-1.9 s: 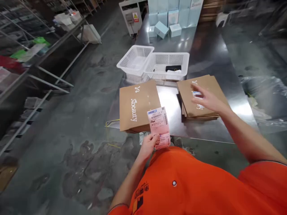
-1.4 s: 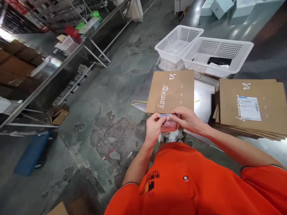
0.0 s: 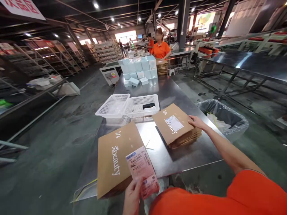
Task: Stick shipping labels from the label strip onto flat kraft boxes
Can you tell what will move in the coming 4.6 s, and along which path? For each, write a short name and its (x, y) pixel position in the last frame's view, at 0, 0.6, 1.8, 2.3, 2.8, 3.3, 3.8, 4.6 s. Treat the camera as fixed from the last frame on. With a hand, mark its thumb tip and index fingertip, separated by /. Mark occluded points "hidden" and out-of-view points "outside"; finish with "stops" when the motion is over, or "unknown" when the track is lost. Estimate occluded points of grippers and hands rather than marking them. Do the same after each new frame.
shipping label strip: (143, 171) (138, 188) (144, 174) (145, 180) (129, 192) (115, 206) (140, 180) (131, 188)
flat kraft Sbeauty box: (119, 156) (119, 156) (161, 125) (176, 123) (176, 123) (176, 123) (176, 123) hidden
flat kraft Sbeauty box: hidden hidden (123, 152) (123, 152) (123, 152) (123, 152) (136, 143) (168, 127)
white shipping label: hidden hidden (163, 129) (175, 127) (175, 127) (175, 127) (175, 127) hidden
white shipping label: hidden hidden hidden hidden hidden (121, 159) (142, 144) (164, 131)
left hand: (142, 177)/(145, 177) (132, 182)/(131, 188) (143, 188)/(147, 185) (145, 190)/(143, 180) (122, 186)/(121, 198) outside/(117, 214) (135, 196)/(137, 192) (127, 186)/(124, 180)
right hand: (186, 120)/(185, 117) (135, 181)/(137, 181) (176, 126)/(178, 120) (138, 168)/(139, 165) (125, 178)/(126, 179) (121, 152)/(118, 145) (155, 137)/(156, 130) (132, 179)/(137, 180)

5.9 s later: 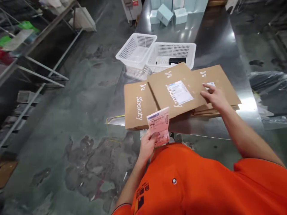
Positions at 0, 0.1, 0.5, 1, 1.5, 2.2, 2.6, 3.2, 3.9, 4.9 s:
shipping label strip: (159, 127) (160, 124) (167, 125) (150, 129) (127, 132) (163, 125) (163, 127) (149, 127) (152, 140) (160, 129)
flat kraft Sbeauty box: (177, 90) (202, 83) (209, 87) (209, 87) (209, 87) hidden hidden hidden hidden hidden
flat kraft Sbeauty box: (140, 105) (140, 105) (140, 105) (140, 105) (140, 105) (197, 83) (212, 88) (212, 88) (212, 88) hidden
flat kraft Sbeauty box: hidden hidden hidden hidden hidden (146, 104) (146, 104) (146, 104) (146, 104) (202, 84)
white shipping label: (180, 93) (202, 87) (207, 90) (207, 90) (207, 90) hidden hidden hidden hidden hidden
white shipping label: hidden hidden hidden hidden (146, 109) (197, 90) (210, 91) (210, 91) (210, 91) hidden
white shipping label: hidden hidden hidden hidden hidden hidden hidden (146, 114) (147, 106) (202, 86)
left hand: (158, 134)/(160, 132) (160, 132)/(161, 133) (167, 134)/(167, 135) (146, 126)/(145, 133) (129, 140)/(132, 141) (160, 134)/(163, 133) (162, 136)/(162, 133) (147, 130)/(146, 130) (151, 144)/(150, 143) (157, 130)/(158, 130)
right hand: (202, 92)/(203, 85) (223, 89)/(226, 82) (168, 116)/(163, 111) (147, 116)/(149, 118) (140, 108)/(137, 101) (212, 89)/(219, 78) (166, 119)/(162, 115) (144, 109)/(146, 110) (146, 101)/(147, 96) (222, 86)/(228, 79)

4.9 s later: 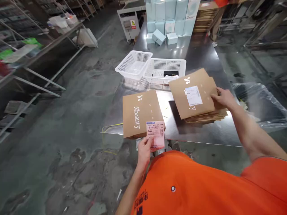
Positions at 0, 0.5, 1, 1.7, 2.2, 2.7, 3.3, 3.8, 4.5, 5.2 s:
shipping label strip: (156, 135) (152, 140) (147, 145) (131, 134) (162, 131) (150, 138) (125, 141) (134, 133) (159, 135) (147, 146)
flat kraft Sbeauty box: (193, 94) (198, 97) (198, 97) (198, 97) hidden hidden hidden hidden hidden hidden
flat kraft Sbeauty box: (142, 113) (142, 113) (142, 113) (145, 113) (197, 97) (198, 97) (198, 97) (198, 97) hidden hidden
flat kraft Sbeauty box: hidden hidden hidden hidden (142, 113) (142, 113) (142, 113) (168, 105) (199, 96) (199, 96)
white shipping label: hidden hidden (146, 117) (147, 117) (196, 101) (195, 100) (195, 100) (195, 100) hidden hidden
white shipping label: hidden hidden hidden hidden hidden hidden (145, 117) (167, 109) (198, 98) (198, 98)
left hand: (153, 136)/(154, 137) (151, 138)/(146, 132) (147, 151)/(147, 151) (131, 141)/(133, 139) (164, 138)/(164, 140) (146, 134)/(145, 138) (130, 148)/(132, 147) (136, 141)/(139, 140) (158, 142)/(156, 137) (146, 153)/(146, 152)
right hand: (210, 95)/(214, 89) (152, 134)/(157, 136) (144, 111)/(143, 105) (160, 113)/(161, 110) (197, 101)/(200, 89) (150, 132)/(153, 134) (139, 117)/(138, 109) unknown

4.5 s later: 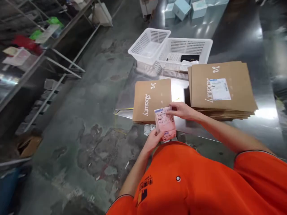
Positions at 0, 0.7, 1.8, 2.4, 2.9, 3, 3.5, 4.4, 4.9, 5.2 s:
shipping label strip: (165, 124) (153, 131) (157, 123) (154, 126) (146, 132) (138, 124) (143, 123) (155, 127) (147, 129) (153, 125)
flat kraft Sbeauty box: (152, 100) (152, 100) hidden (216, 86) (216, 86) (216, 86) (216, 86) hidden hidden hidden
flat kraft Sbeauty box: hidden hidden (152, 100) (152, 100) (152, 100) (152, 100) (156, 100) (216, 83) stops
white shipping label: hidden (153, 103) hidden (210, 88) (210, 88) (210, 88) (210, 88) hidden hidden hidden
white shipping label: hidden hidden hidden hidden (155, 104) (155, 105) (156, 104) (215, 86) stops
left hand: (164, 130)/(163, 125) (152, 138)/(152, 137) (159, 127)/(162, 128) (151, 119)/(150, 122) (147, 135)/(147, 134) (138, 127)/(139, 126) (143, 127)/(143, 124) (151, 122)/(151, 123) (142, 124)/(142, 131) (154, 131)/(153, 130)
right hand: (166, 113)/(168, 111) (152, 99)/(152, 94) unknown

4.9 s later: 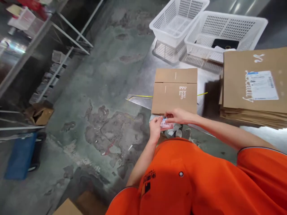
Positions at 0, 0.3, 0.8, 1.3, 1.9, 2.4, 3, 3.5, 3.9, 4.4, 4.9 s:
shipping label strip: (166, 124) (171, 120) (150, 116) (162, 117) (214, 91) (242, 99) (221, 128) (180, 122) (156, 132) (161, 117) (185, 121)
small flat kraft box: (175, 91) (175, 91) (175, 91) (177, 94) (252, 83) (264, 84) (280, 85) (280, 85) (280, 85) (280, 85) hidden
small flat kraft box: hidden hidden hidden hidden (177, 95) (177, 95) (177, 95) (177, 95) (177, 95) (178, 97) (215, 92)
white shipping label: hidden (174, 99) (173, 99) (174, 100) (246, 85) (261, 87) (285, 90) (285, 90) (285, 90) (285, 90) hidden
white shipping label: hidden hidden hidden hidden hidden hidden hidden hidden (174, 101) (177, 102) (215, 98)
left hand: (162, 118)/(160, 125) (172, 126)/(169, 124) (152, 123)/(152, 123) (161, 124)/(162, 122) (228, 63)/(228, 66) (270, 78)/(259, 79) (220, 133)/(210, 119) (182, 127)/(179, 126) (161, 139)/(161, 137) (164, 127)/(163, 124) (189, 130)/(186, 131)
right hand: (166, 119)/(166, 118) (176, 88)/(175, 90) (166, 104)/(166, 93) (199, 103)/(200, 97) outside unknown

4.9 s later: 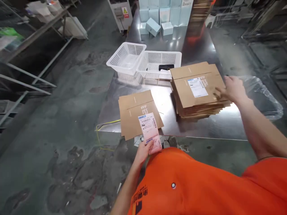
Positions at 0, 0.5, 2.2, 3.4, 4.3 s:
shipping label strip: (150, 133) (144, 135) (152, 133) (123, 135) (152, 132)
small flat kraft box: (160, 103) (192, 87) hidden hidden hidden
small flat kraft box: (139, 113) (139, 113) (197, 84) (184, 87) hidden
white shipping label: (162, 107) (194, 89) hidden hidden hidden
white shipping label: hidden hidden (199, 86) (190, 88) hidden
left hand: (154, 140)/(155, 141) (143, 133)/(141, 132) (153, 137)/(154, 139) (121, 139)/(123, 138) (152, 136)/(153, 138)

